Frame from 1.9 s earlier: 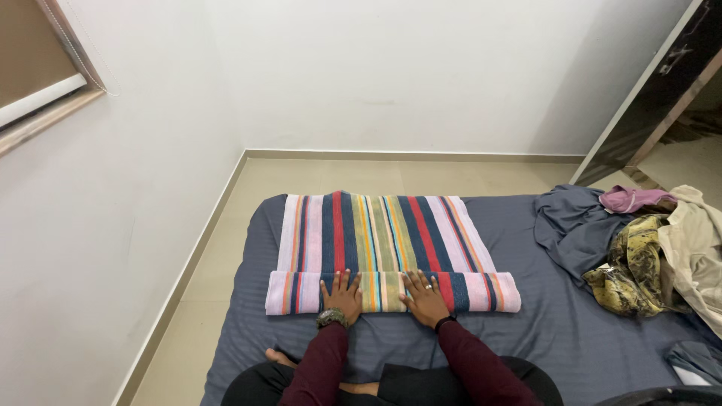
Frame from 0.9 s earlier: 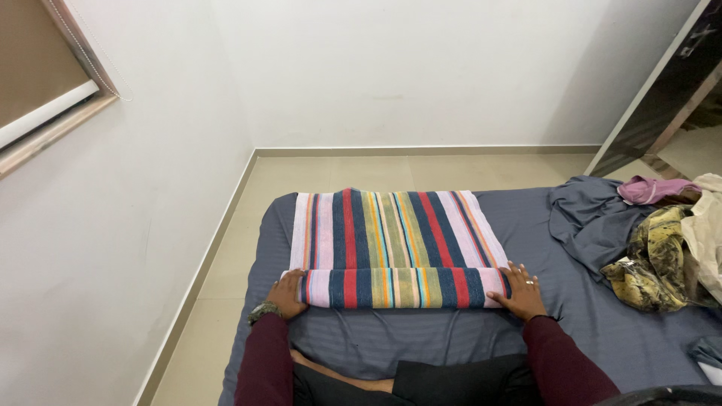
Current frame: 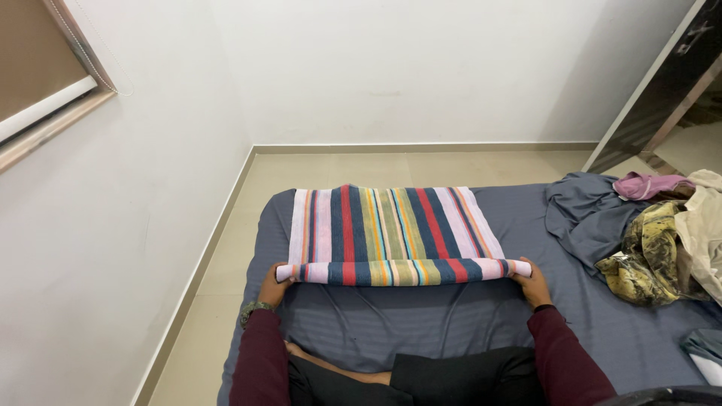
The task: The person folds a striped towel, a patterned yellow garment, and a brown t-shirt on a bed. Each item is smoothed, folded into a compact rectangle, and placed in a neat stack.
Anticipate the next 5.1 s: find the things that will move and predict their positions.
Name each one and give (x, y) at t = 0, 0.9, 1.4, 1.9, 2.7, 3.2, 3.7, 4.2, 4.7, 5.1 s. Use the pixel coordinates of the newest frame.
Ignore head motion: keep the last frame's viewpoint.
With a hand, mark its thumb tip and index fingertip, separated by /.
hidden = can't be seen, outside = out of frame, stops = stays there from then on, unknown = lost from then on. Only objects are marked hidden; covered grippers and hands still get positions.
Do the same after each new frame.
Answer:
multicolored striped towel: (395, 238) (395, 254) (401, 252) (395, 255) stops
left hand: (298, 272)/(291, 258) (282, 262)/(281, 267) (299, 270)/(292, 275) (289, 274)/(282, 285) (285, 278)/(273, 288) (350, 271)/(337, 249) (346, 314)/(334, 269) (342, 311)/(338, 265) (366, 308)/(361, 267) (353, 299)/(355, 265)
right hand: (506, 265)/(515, 248) (527, 255)/(516, 258) (514, 267)/(519, 264) (515, 268)/(518, 270) (502, 266)/(503, 265) (457, 259)/(470, 240) (448, 308)/(452, 264) (434, 307)/(430, 269) stops

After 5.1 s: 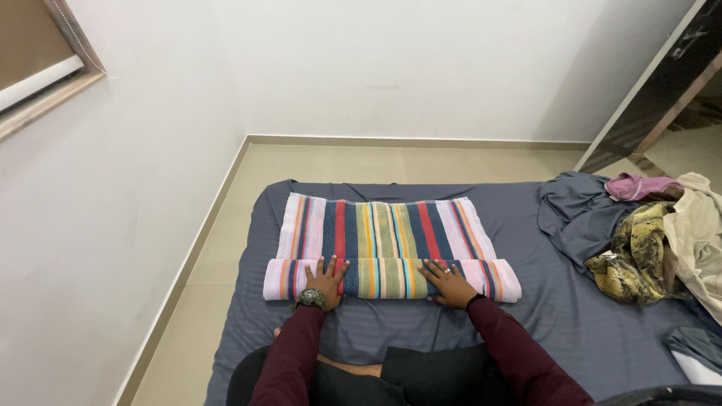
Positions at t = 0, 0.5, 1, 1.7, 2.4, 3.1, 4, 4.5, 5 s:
multicolored striped towel: (387, 249) (387, 247) (385, 263) (387, 256) (388, 266) (394, 262) (391, 264) (390, 261) (391, 255)
left hand: (344, 296)/(347, 261) (310, 284)/(316, 261) (296, 300)/(298, 287) (325, 282)/(324, 254) (298, 278)/(300, 265) (309, 254)/(299, 235) (359, 288)/(340, 249) (329, 284)/(316, 246) (290, 255)/(284, 244)
right hand: (429, 301)/(419, 267) (474, 279)/(456, 260) (487, 294)/(476, 290) (450, 278)/(450, 250) (488, 278)/(473, 267) (468, 251)/(472, 236) (454, 259)/(461, 239) (466, 254)/(486, 232) (491, 258)/(493, 244)

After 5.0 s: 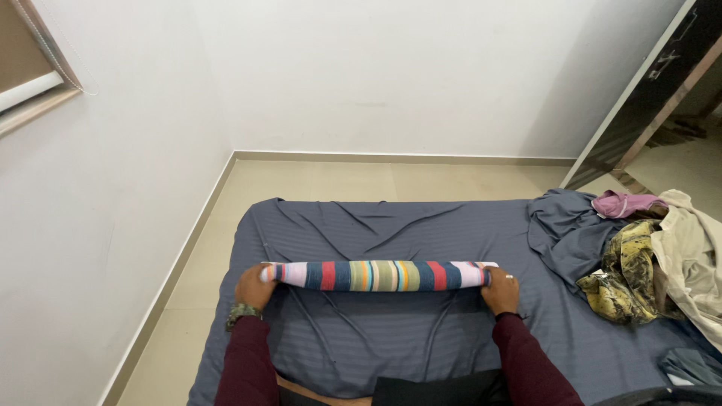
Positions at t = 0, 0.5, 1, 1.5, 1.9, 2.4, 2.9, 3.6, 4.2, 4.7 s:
multicolored striped towel: (380, 275) (375, 287) (373, 277) (372, 275) (372, 278) (371, 274) (377, 276) (371, 275) (356, 269) (363, 274)
left hand: (277, 276)/(270, 265) (267, 268)/(251, 256) (374, 273)/(373, 253) (316, 283)/(311, 260) (279, 264)/(268, 258) (254, 269)/(247, 272) (367, 260)/(357, 235) (438, 248)/(422, 229) (416, 248)/(413, 238) (455, 285)/(449, 261)
right hand: (482, 278)/(483, 263) (478, 272)/(483, 258) (380, 276)/(384, 258) (438, 273)/(446, 253) (464, 262)/(480, 252) (484, 261)/(489, 253) (481, 269)/(496, 278) (482, 265)/(482, 269) (437, 255)/(447, 239) (448, 259)/(472, 244)

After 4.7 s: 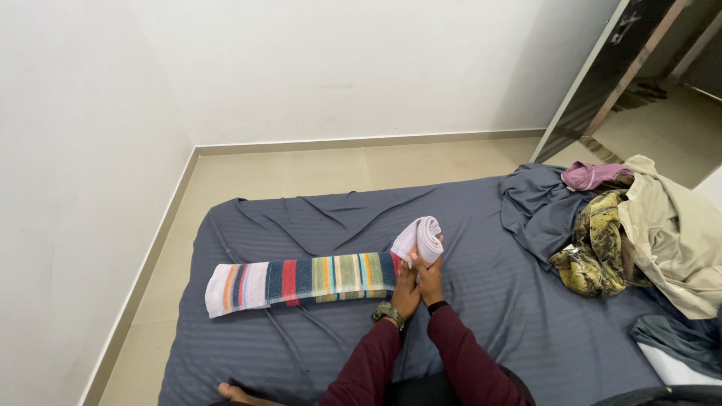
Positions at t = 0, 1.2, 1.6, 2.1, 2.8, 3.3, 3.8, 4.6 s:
multicolored striped towel: (329, 276) (299, 283) (299, 284) (301, 283) (301, 280) (306, 281) (278, 285) (270, 276)
left hand: (425, 278)/(418, 254) (359, 252)/(342, 244) (360, 263)/(367, 235) (352, 267)/(343, 254) (352, 258)/(340, 241) (354, 287)/(350, 267) (291, 270)/(319, 266) (228, 269)/(242, 281)
right hand: (415, 253)/(439, 234) (347, 303)/(357, 266) (345, 311)/(350, 278) (370, 269)/(378, 247) (367, 260)/(378, 240) (374, 267)/(381, 262) (308, 289)/(338, 254) (288, 292)/(300, 261)

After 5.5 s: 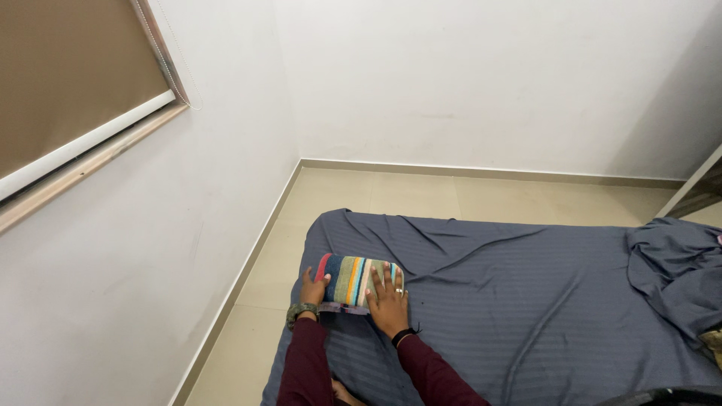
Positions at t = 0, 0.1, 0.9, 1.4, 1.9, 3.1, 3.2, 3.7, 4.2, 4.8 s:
multicolored striped towel: (357, 282) (356, 280) (358, 270) (361, 275) (424, 300) (419, 287) (404, 268) (340, 231) (345, 227) (347, 227)
left hand: (331, 271)/(312, 261) (332, 278)/(326, 249) (356, 270)/(347, 249) (333, 258)/(321, 267) (396, 284)/(391, 290) (390, 277)/(395, 281) (374, 266)/(380, 265) (330, 236)/(330, 240) (334, 237)/(298, 257) (365, 250)/(346, 223)
right hand: (366, 289)/(373, 265) (367, 288)/(374, 265) (368, 284)/(374, 262) (381, 280)/(402, 272) (453, 299)/(459, 291) (490, 294)/(510, 282) (482, 297)/(503, 288) (447, 312)/(458, 296) stops

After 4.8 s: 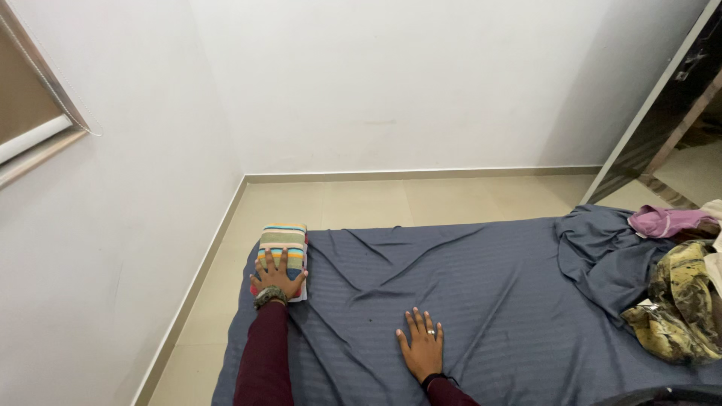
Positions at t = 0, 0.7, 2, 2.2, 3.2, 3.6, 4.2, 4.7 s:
yellow patterned garment: (677, 304) (677, 304) (675, 300) (599, 312) (420, 327) (419, 312) (414, 292) (412, 323)
left hand: (307, 275)/(284, 250) (382, 327)/(370, 302) (395, 349)/(372, 319) (394, 354)/(382, 324) (394, 347)/(375, 320) (335, 296)/(331, 295) (330, 223)/(321, 235) (320, 317)/(314, 321)
right hand: (397, 334)/(407, 314) (412, 347)/(410, 321) (588, 290)/(582, 280) (504, 290)/(494, 281) (473, 312)/(483, 301) (503, 282)/(498, 281) (510, 235)/(511, 243) (506, 323)/(517, 331)

